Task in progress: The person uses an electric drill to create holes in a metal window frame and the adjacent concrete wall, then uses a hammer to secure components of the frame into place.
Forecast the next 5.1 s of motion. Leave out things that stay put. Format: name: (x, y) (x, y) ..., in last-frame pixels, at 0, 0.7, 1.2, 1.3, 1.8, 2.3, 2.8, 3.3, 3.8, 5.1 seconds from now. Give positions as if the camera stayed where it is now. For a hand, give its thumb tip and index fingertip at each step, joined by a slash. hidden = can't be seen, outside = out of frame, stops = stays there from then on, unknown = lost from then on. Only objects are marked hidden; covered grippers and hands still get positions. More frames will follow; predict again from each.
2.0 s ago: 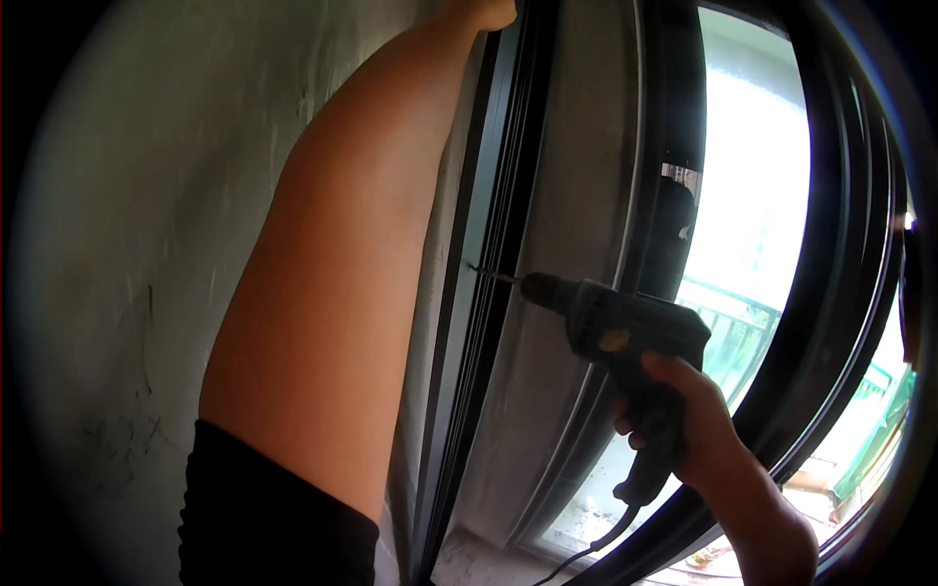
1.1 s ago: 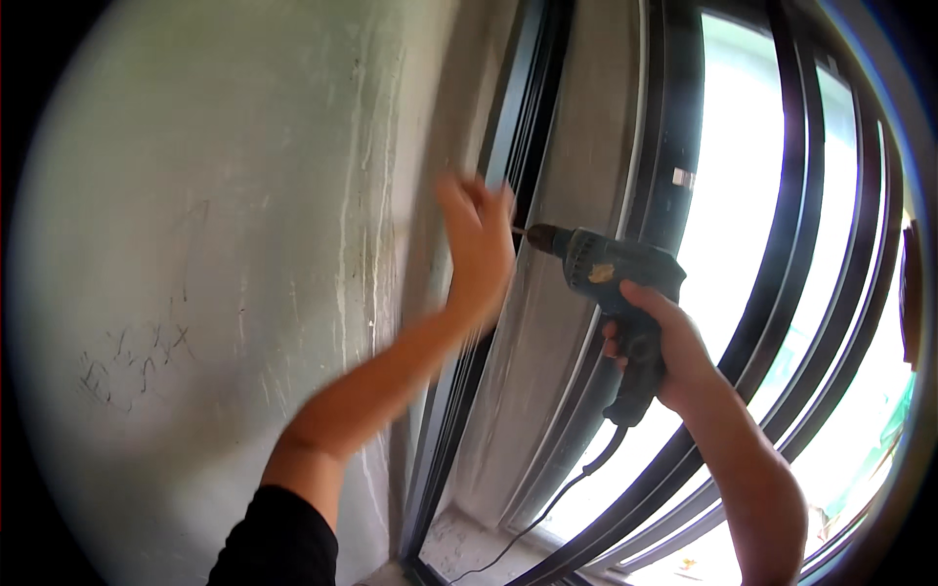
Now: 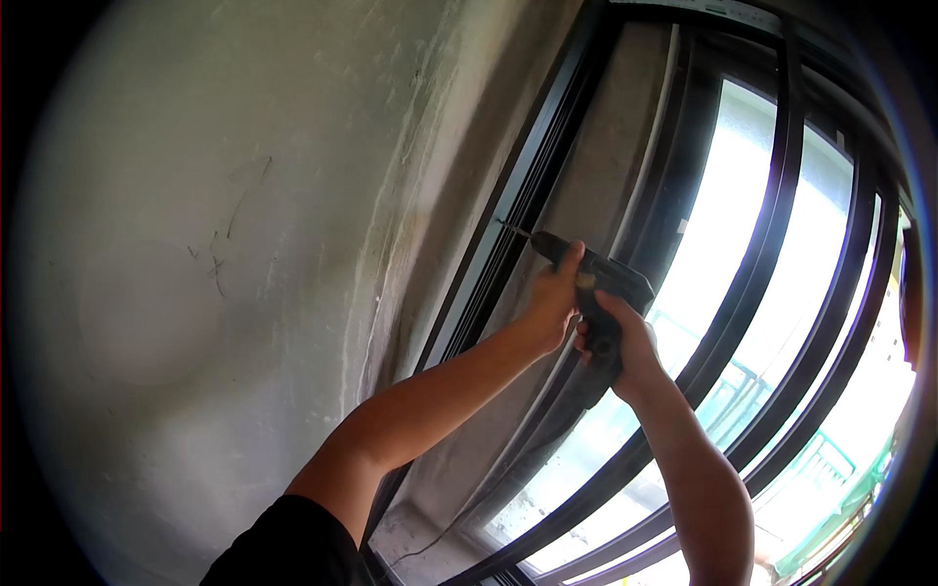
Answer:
dark teal corded electric drill: (601, 293) (591, 288) (586, 285) (587, 284) (587, 280) stops
left hand: (575, 249)/(587, 270) (609, 508)/(600, 465) (596, 499)/(599, 456) (596, 498)/(597, 455) (588, 505)/(594, 466) (588, 505)/(594, 462) (590, 503)/(600, 464) stops
right hand: (603, 292)/(586, 306) (588, 288)/(580, 298) (582, 287)/(579, 298) (582, 286)/(579, 297) (579, 288)/(575, 295) (576, 284)/(573, 292) (577, 286)/(575, 298) (572, 285)/(572, 296) (575, 280)/(568, 289) (568, 283)/(569, 297)

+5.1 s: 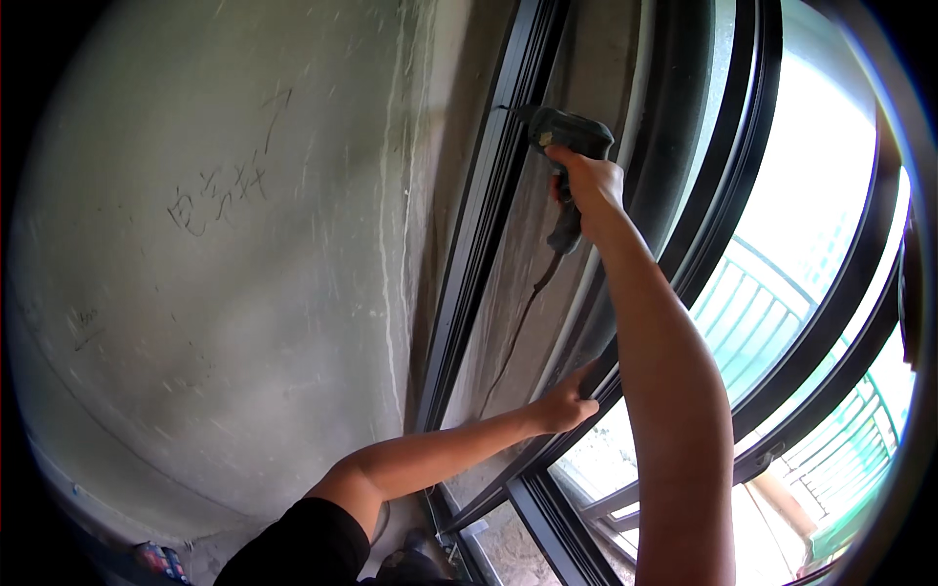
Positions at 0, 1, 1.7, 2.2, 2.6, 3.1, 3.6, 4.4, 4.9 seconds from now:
dark teal corded electric drill: (569, 146) (567, 144) (576, 149) (612, 70) (638, 11) outside outside outside outside
left hand: (597, 403)/(616, 365) (589, 226)/(576, 232) (598, 237)/(587, 239) (614, 168)/(606, 166) (597, 134)/(592, 123) (635, 364)/(628, 275) (631, 370)/(652, 306) (630, 375)/(653, 305) (594, 307)/(620, 264)
right hand: (553, 153)/(559, 168) (550, 156)/(560, 170) (565, 157)/(572, 169) (611, 81)/(606, 101) unknown

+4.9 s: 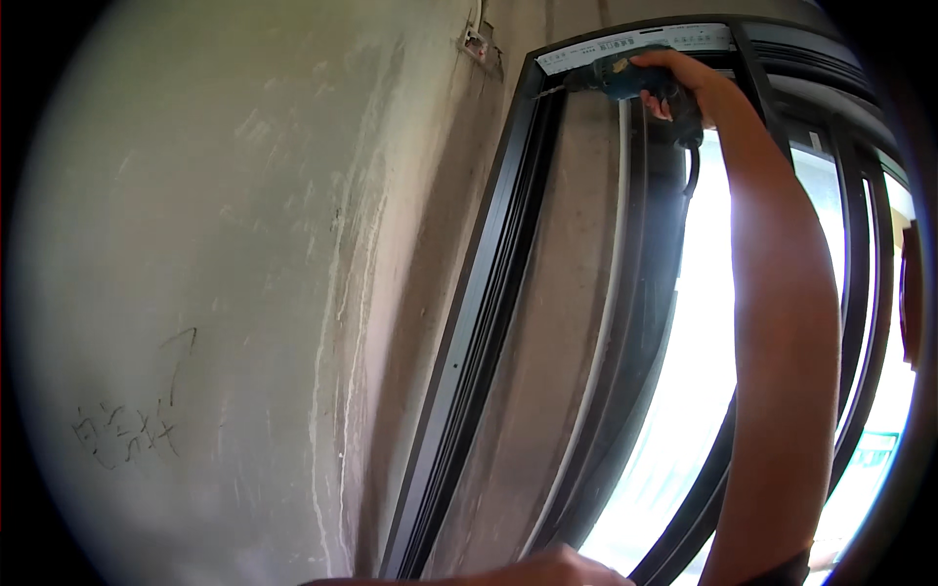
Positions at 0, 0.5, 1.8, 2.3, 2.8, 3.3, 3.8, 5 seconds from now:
dark teal corded electric drill: (645, 78) (643, 80) (652, 86) (658, 93) (655, 91) (652, 96) (643, 96) (650, 95)
left hand: outside/(633, 542) (489, 304)/(477, 284) stops

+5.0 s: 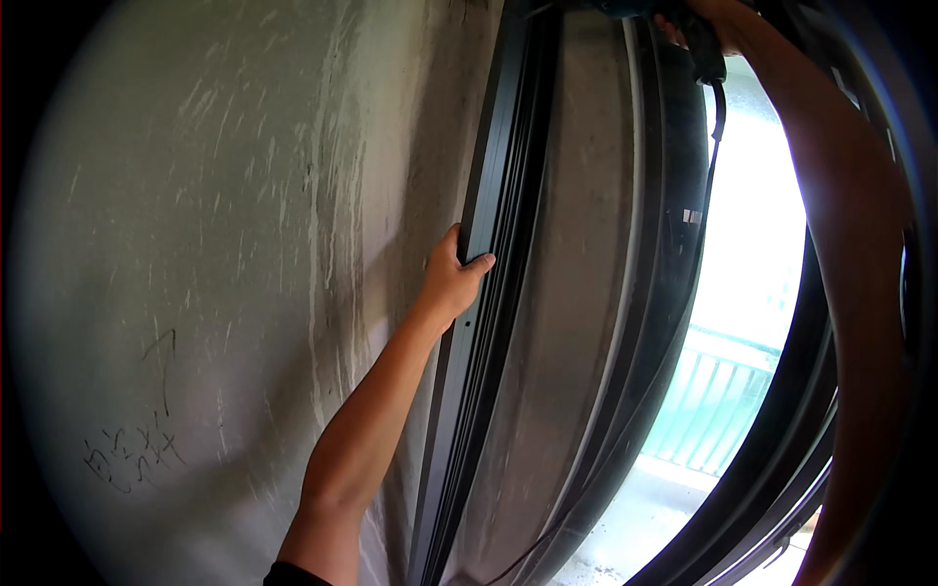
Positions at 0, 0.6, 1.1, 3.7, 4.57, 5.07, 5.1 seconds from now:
dark teal corded electric drill: (655, 9) (648, 2) outside hidden outside hidden hidden

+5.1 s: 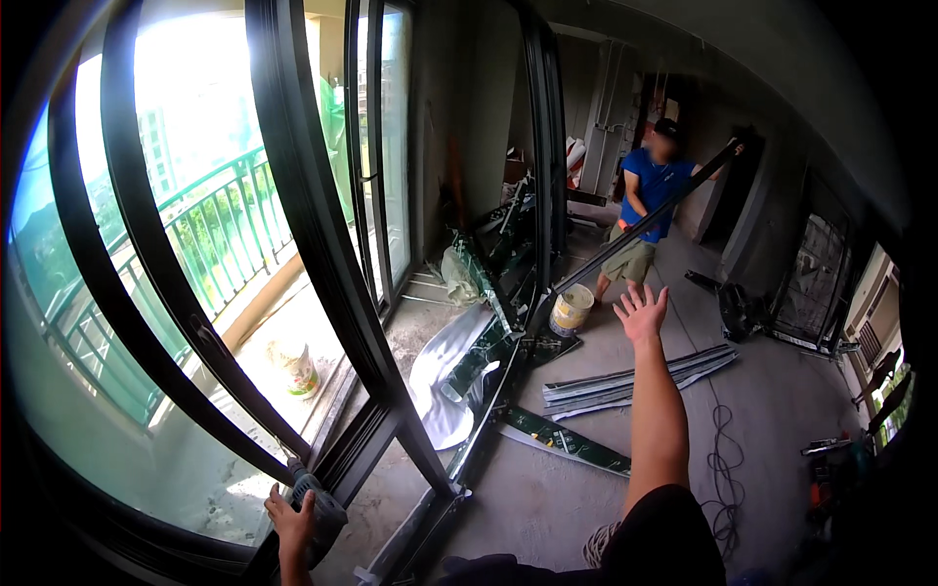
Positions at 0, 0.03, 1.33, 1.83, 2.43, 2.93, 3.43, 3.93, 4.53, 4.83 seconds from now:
orange rubber mallet: (623, 224) (623, 224) (623, 224) (623, 224) (623, 224) (623, 224) (658, 341) (620, 361) (234, 560) (148, 419)
left hand: (309, 497)/(273, 487) (307, 499)/(271, 488) (296, 512)/(270, 495) (302, 518)/(278, 501) (309, 524)/(285, 505) (317, 524)/(290, 504) (319, 537)/(286, 517) (254, 565)/(241, 551) unknown
right hand: (663, 287)/(640, 283) (668, 286)/(645, 284) (718, 361)/(698, 362) (713, 365)/(693, 369) (691, 362)/(674, 366) (683, 336)/(679, 344) (675, 357)/(665, 330) (609, 363)/(605, 346) outside/(225, 580) (132, 499)/(125, 488)

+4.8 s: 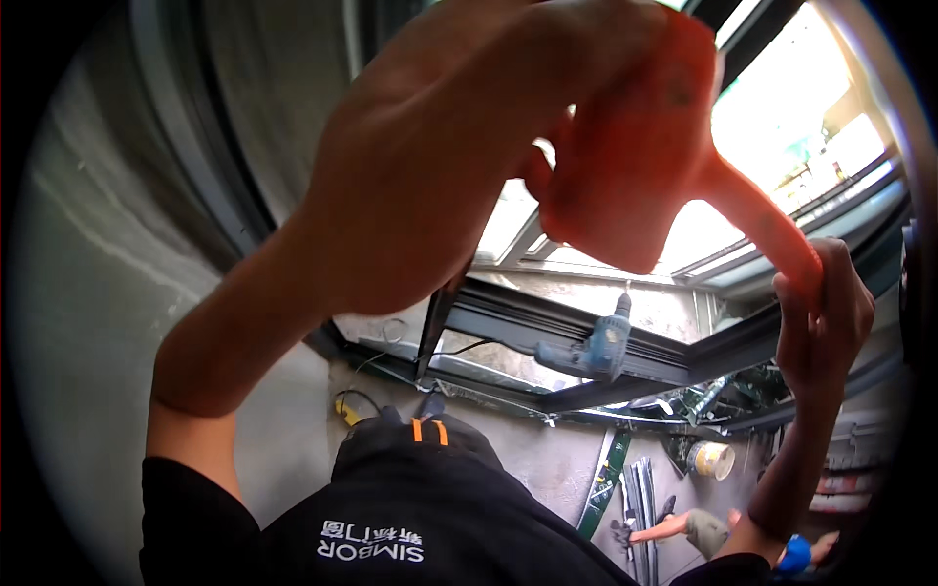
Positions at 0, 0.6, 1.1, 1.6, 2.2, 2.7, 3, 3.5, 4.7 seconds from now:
dark teal corded electric drill: (598, 352) (603, 343) (379, 435) (367, 414) (366, 393) hidden hidden hidden hidden
orange rubber mallet: (689, 164) (801, 355) (605, 432) (461, 431) (475, 432) (577, 391) (667, 215) hidden hidden
left hand: (597, 45)/(613, 84) (627, 376)/(615, 330) (402, 448)/(380, 413) (381, 409)/(364, 397) (382, 398)/(372, 388) (365, 313)/(352, 289) (512, 202)/(443, 75) (497, 208)/(483, 48) unknown
right hand: (787, 274)/(803, 271) (751, 399)/(739, 402) (628, 432)/(626, 438) (488, 453)/(492, 445) (502, 457)/(506, 448) (580, 390)/(597, 377) (687, 253)/(711, 254) unknown

